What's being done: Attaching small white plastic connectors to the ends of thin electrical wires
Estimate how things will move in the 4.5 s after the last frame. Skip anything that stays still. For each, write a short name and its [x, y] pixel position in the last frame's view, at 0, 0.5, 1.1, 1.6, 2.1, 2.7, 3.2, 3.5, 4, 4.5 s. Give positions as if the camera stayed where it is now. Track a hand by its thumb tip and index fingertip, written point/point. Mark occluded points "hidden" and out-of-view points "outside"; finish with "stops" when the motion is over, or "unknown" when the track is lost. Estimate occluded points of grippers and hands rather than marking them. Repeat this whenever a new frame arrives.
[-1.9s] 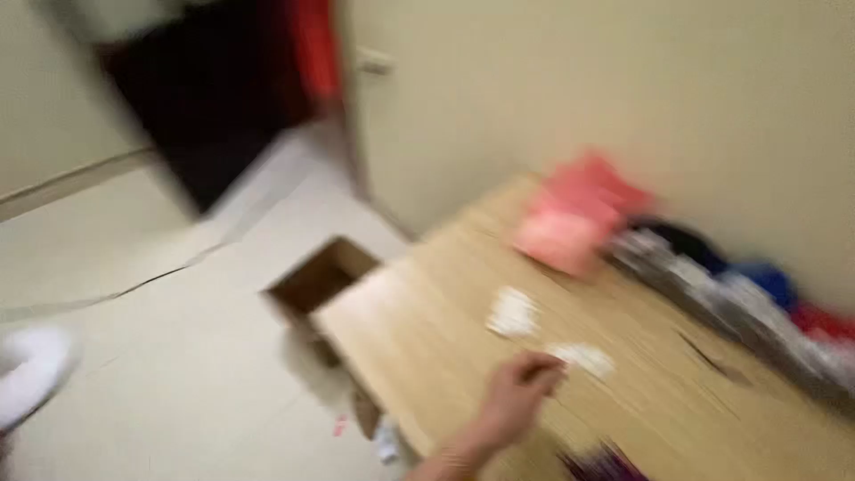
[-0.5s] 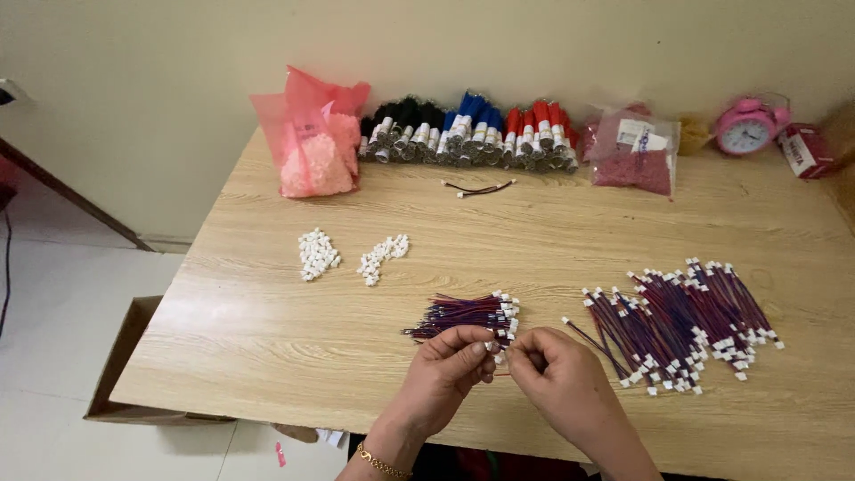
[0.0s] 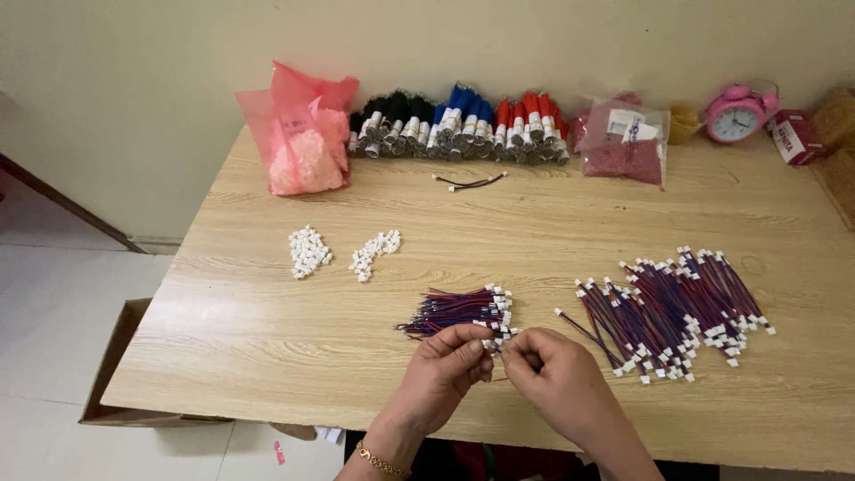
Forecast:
red, blue and black wire set: [504, 349] [508, 355] [515, 358] [513, 345] [518, 351] [518, 351] [513, 352] [572, 331] [601, 346] [601, 346]
small white plastic connector: [488, 343] [496, 349] [507, 352] [495, 343] [505, 349] [507, 353] [504, 351] [554, 327] [578, 311] [578, 311]
left hand: [481, 346]/[488, 335] [486, 351]/[495, 339] [499, 351]/[506, 345] [495, 345]/[500, 335] [499, 351]/[504, 340] [501, 354]/[506, 343] [500, 350]/[505, 344] [468, 325]/[470, 320] [469, 356]/[469, 345] [490, 355]/[475, 308]
right hand: [510, 358]/[510, 367] [516, 360]/[520, 373] [523, 362]/[526, 370] [525, 351]/[512, 346] [523, 363]/[526, 366] [525, 357]/[528, 363] [515, 361]/[515, 362] [561, 338]/[566, 336] [492, 368]/[491, 352] [525, 339]/[523, 330]

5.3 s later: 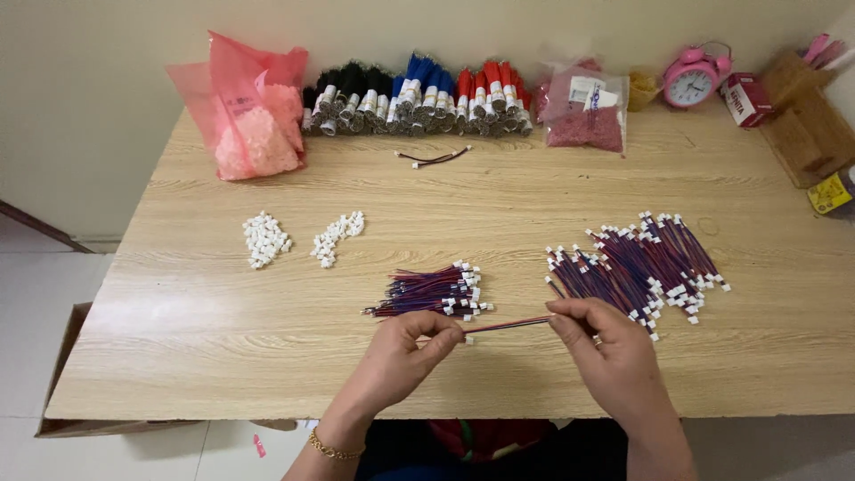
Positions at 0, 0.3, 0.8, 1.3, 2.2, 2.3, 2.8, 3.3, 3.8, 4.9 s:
red, blue and black wire set: [508, 325] [487, 327] [484, 320] [480, 319] [460, 317] [460, 313] [474, 314] [502, 327] [507, 330] [510, 328]
small white plastic connector: hidden hidden hidden hidden hidden [330, 256] [419, 288] [481, 324] [482, 326] [491, 335]
left hand: [459, 332]/[463, 342] [467, 332]/[466, 350] [459, 317]/[468, 318] [467, 319]/[474, 326] [330, 260]/[324, 257] [332, 260]/[328, 259] [422, 292]/[415, 289] [475, 325]/[491, 319] [473, 328]/[477, 316] [481, 331]/[490, 331]
right hand: [557, 320]/[551, 311] [492, 333]/[494, 314] [494, 329]/[493, 333] [495, 323]/[487, 325] [486, 327]/[486, 334] [488, 324]/[485, 332] [489, 328]/[489, 336] [502, 337]/[501, 346] [503, 342]/[504, 353] [502, 342]/[508, 353]

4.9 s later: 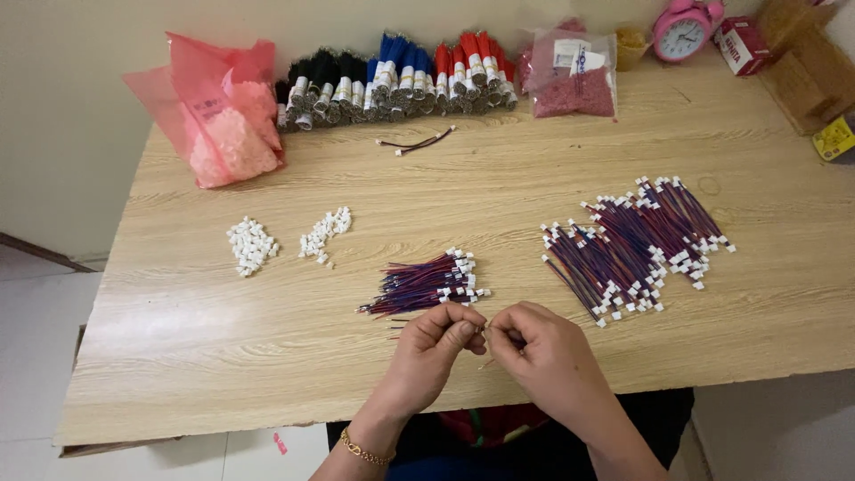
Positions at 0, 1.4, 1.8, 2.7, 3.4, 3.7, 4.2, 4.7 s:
red, blue and black wire set: [488, 331] [491, 318] [492, 317] [528, 266] [529, 281] stops
small white plastic connector: [481, 329] [483, 316] [483, 316] [521, 263] stops
red, blue and black wire set: [398, 327] [398, 327] [398, 327] [398, 327] [447, 315] [469, 312] [475, 295] [443, 286]
left hand: [472, 324]/[482, 323] [474, 311]/[485, 304] [476, 310]/[485, 304] [339, 268]/[329, 259] [456, 313]/[460, 288] [480, 319]/[490, 319] [433, 297]/[432, 312] [452, 292]/[453, 298]
right hand: [494, 335]/[500, 346] [501, 321]/[505, 321] [500, 318]/[506, 324] [533, 272]/[536, 268] [474, 324]/[475, 315] [480, 324]/[481, 303] [532, 300]/[534, 289] [466, 295]/[464, 292]

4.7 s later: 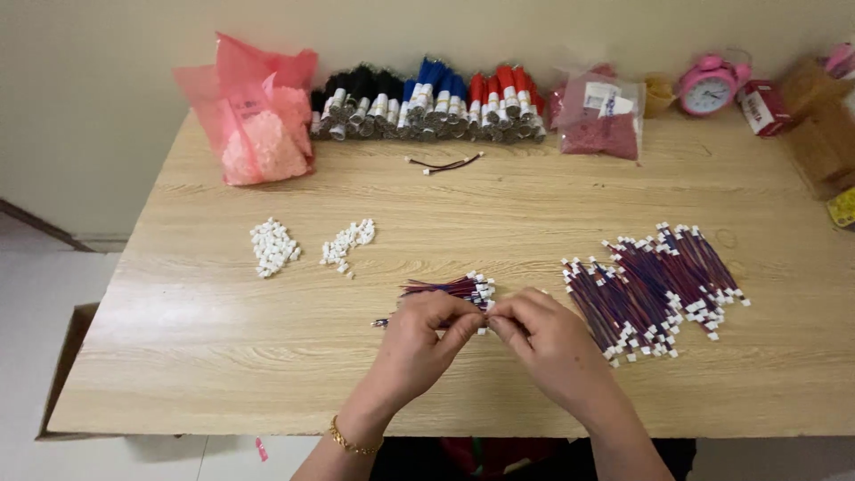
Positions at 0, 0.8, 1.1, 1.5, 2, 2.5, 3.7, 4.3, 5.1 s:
red, blue and black wire set: [486, 314] [478, 310] [474, 309] [467, 316] [475, 326] [494, 329] [505, 332] [504, 329] [511, 334]
small white plastic connector: [350, 275] [350, 275] [350, 275] [350, 275] [342, 278] [400, 282] [488, 324] stops
left hand: [480, 318]/[479, 323] [466, 313]/[473, 321] [466, 315]/[470, 319] [469, 317]/[471, 319] [349, 280]/[339, 271] [399, 285]/[404, 285] [481, 326]/[482, 331] stops
right hand: [492, 322]/[489, 318] [493, 320]/[487, 313] [488, 321]/[488, 310] [483, 327]/[481, 319] [491, 327]/[488, 332] [496, 329]/[495, 336] [501, 338]/[501, 339] stops

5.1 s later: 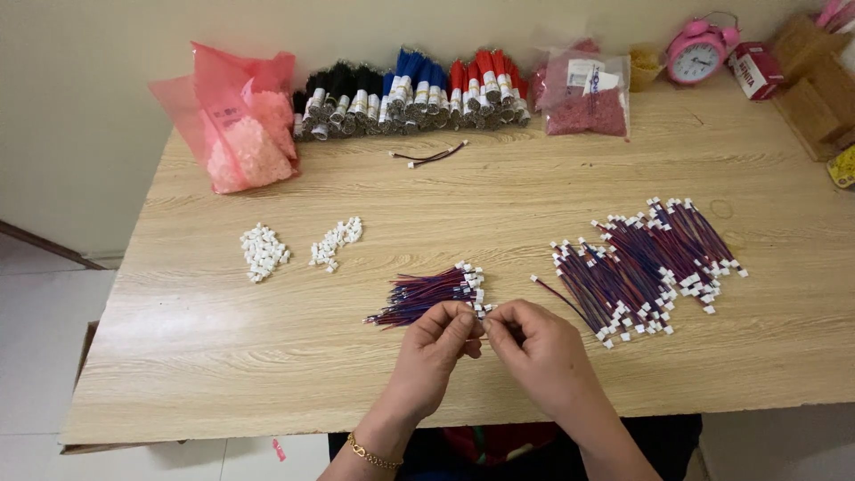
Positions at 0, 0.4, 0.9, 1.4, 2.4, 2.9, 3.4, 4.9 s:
red, blue and black wire set: [484, 322] [486, 322] [483, 325] [484, 326] [480, 308] [487, 314] [490, 313] [559, 293]
small white plastic connector: [474, 317] [468, 310] [468, 319] [476, 321] [470, 305] [477, 312] [480, 311] [547, 284]
left hand: [469, 316]/[474, 320] [460, 316]/[462, 308] [463, 321]/[469, 312] [471, 328]/[473, 317] [466, 309]/[470, 297] [469, 314]/[473, 303] [472, 317]/[476, 307] [458, 317]/[455, 303]
right hand: [489, 326]/[489, 330] [492, 327]/[491, 331] [490, 331]/[484, 337] [494, 329]/[493, 338] [486, 318]/[478, 306] [492, 323]/[496, 323] [495, 321]/[499, 323] [555, 297]/[560, 293]

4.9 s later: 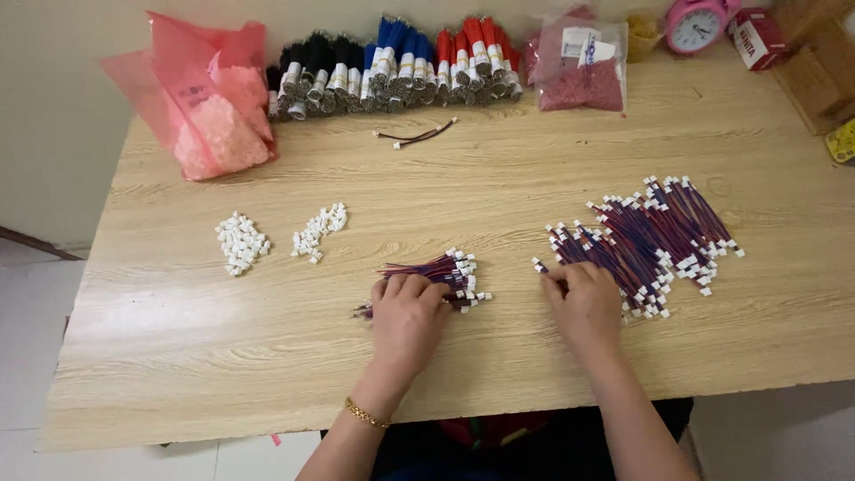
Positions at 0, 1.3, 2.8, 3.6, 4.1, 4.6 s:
red, blue and black wire set: [552, 277] hidden [561, 296] stops
red, blue and black wire set: hidden [490, 306] [471, 307] [479, 298] [473, 291] [478, 317]
small white plastic connector: hidden hidden hidden hidden [316, 255] [452, 294]
left hand: [448, 306]/[446, 291] [466, 318]/[475, 323] [460, 308]/[461, 308] [439, 288]/[444, 296] [319, 261]/[317, 261] [444, 281]/[459, 294]
right hand: [549, 282]/[553, 278] [509, 301]/[510, 286] [482, 313]/[484, 325] [484, 298]/[481, 300] [477, 292]/[479, 302] [484, 315]/[485, 319]

